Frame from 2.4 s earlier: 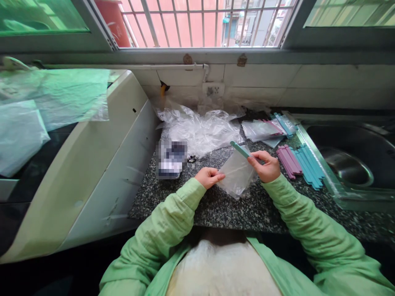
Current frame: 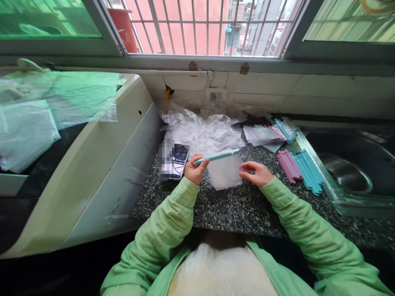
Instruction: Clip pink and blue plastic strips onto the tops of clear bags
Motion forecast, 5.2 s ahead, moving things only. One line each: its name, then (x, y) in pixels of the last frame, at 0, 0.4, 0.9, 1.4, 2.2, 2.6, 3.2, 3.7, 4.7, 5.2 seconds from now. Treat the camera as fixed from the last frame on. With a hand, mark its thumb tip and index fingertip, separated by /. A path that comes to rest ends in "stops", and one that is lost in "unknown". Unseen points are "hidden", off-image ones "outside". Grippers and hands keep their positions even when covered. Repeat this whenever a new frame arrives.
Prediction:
blue plastic clip strip: (218, 156) (227, 166) (227, 167) (235, 163) (276, 127) (277, 126) (278, 125) (282, 130) stops
folded clear plastic bag: (225, 170) (229, 186) (231, 186) (239, 181) (266, 137) (264, 133) stops
clear plastic bag: (215, 133) (215, 133) (215, 133) (215, 133) (215, 133) (215, 133) (215, 133) (223, 135) (228, 115) (234, 147)
left hand: (209, 160)/(205, 159) (220, 168)/(216, 166) (222, 168)/(217, 166) (239, 177)/(233, 175) (256, 134)/(251, 129) (261, 136)/(257, 130) (263, 138)/(253, 131) (218, 127)/(217, 126) (210, 102)/(210, 105) (209, 157)/(210, 157)
right hand: (239, 172)/(239, 168) (242, 168)/(240, 163) (242, 170)/(241, 165) (254, 167)/(254, 162) (283, 136)/(286, 135) (279, 131)/(281, 133) (274, 131)/(279, 130) (239, 120)/(239, 121) (255, 103)/(254, 104) (266, 159)/(265, 161)

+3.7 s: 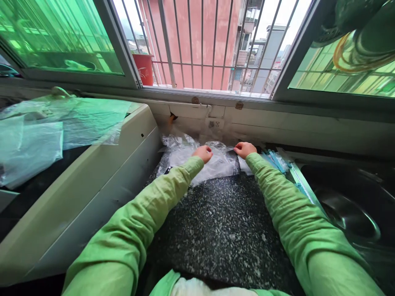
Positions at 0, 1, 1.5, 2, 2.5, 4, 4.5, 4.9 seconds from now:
clear plastic bag: (218, 161) (221, 145) (224, 178) (223, 210) (226, 213) (239, 232) stops
left hand: (213, 154)/(213, 153) (206, 133)/(206, 134) (198, 187)/(200, 187) (192, 239)/(191, 237) (190, 248)/(189, 246) (206, 210)/(204, 198) (204, 261)/(204, 242) (199, 270)/(201, 261)
right hand: (234, 149)/(234, 149) (247, 136)/(246, 136) (256, 193)/(255, 195) (259, 224)/(254, 221) (270, 229)/(272, 231) (273, 198)/(274, 200) (288, 221)/(291, 226) (289, 260)/(297, 268)

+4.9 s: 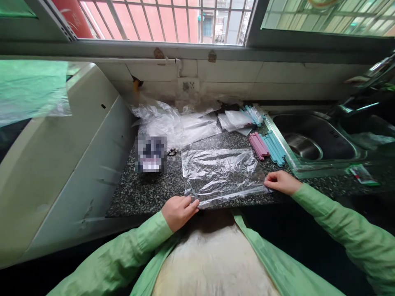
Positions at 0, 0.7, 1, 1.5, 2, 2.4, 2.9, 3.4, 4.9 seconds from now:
clear plastic bag: (223, 175) (230, 175) (229, 174) (224, 174) (226, 177) (223, 178) (216, 175) (214, 174) (214, 177)
left hand: (197, 207)/(197, 202) (189, 177)/(189, 175) (190, 156)/(190, 157) (221, 215)/(223, 205) (218, 213)/(219, 210) (203, 211)/(206, 209) (194, 197)/(200, 198) (192, 171)/(190, 178) (192, 188)/(196, 186)
right hand: (263, 183)/(268, 187) (259, 212)/(269, 219) (242, 218)/(244, 225) (269, 188)/(265, 184) (268, 193)/(266, 194) (270, 190)/(267, 193) (252, 179)/(241, 175) (242, 193)/(236, 181) (250, 198)/(249, 202)

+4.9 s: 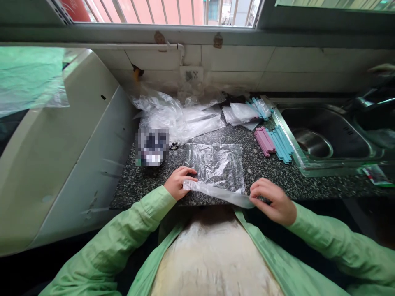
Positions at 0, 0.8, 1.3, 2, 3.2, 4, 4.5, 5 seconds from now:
clear plastic bag: (217, 173) (215, 158) (214, 158) (212, 158) (212, 159) (210, 165) (209, 173) (218, 177)
left hand: (194, 183)/(198, 182) (191, 174)/(191, 179) (189, 170)/(191, 174) (187, 168)/(188, 174) (188, 177)/(188, 180) (194, 197)/(194, 185) (198, 204)/(201, 203) (208, 224)/(209, 200)
right hand: (253, 196)/(252, 200) (230, 141)/(231, 143) (247, 165)/(247, 163) (244, 168)/(245, 168) (241, 169)/(244, 170) (244, 173)/(238, 170) (224, 195)/(222, 191) (232, 196)/(227, 196)

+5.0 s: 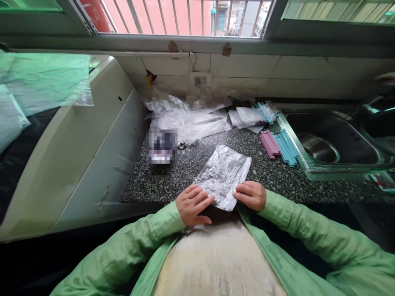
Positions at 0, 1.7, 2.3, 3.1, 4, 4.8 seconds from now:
clear plastic bag: (224, 176) (208, 172) (207, 170) (209, 172) (208, 173) (217, 169)
right hand: (237, 195)/(233, 196) (226, 163)/(230, 169) (228, 175)/(229, 175) (230, 175)/(235, 178) (232, 179)/(232, 180) (228, 179)/(225, 172)

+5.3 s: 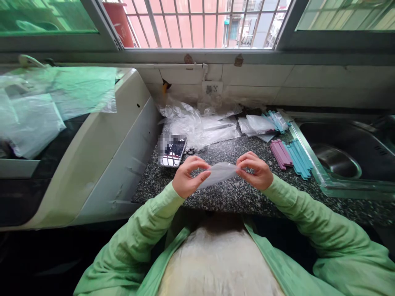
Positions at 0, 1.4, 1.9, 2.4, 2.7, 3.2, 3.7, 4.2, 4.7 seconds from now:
clear plastic bag: (219, 173) (223, 168) (227, 172) (229, 159) (231, 156) (232, 158) (231, 158) (231, 159) (229, 161)
left hand: (211, 171)/(212, 168) (221, 155)/(220, 158) (229, 157)/(226, 158) (219, 164)/(213, 169) (215, 166)/(212, 171) (217, 169)/(214, 171) (222, 162)/(218, 169) (223, 164)/(215, 173) (223, 167)/(219, 169)
right hand: (236, 169)/(238, 172) (232, 162)/(232, 157) (231, 159)/(232, 159) (236, 143)/(238, 146) (238, 137)/(240, 140) (235, 141)/(239, 144) (235, 141)/(238, 144) (234, 141)/(236, 145) (233, 145)/(236, 148)

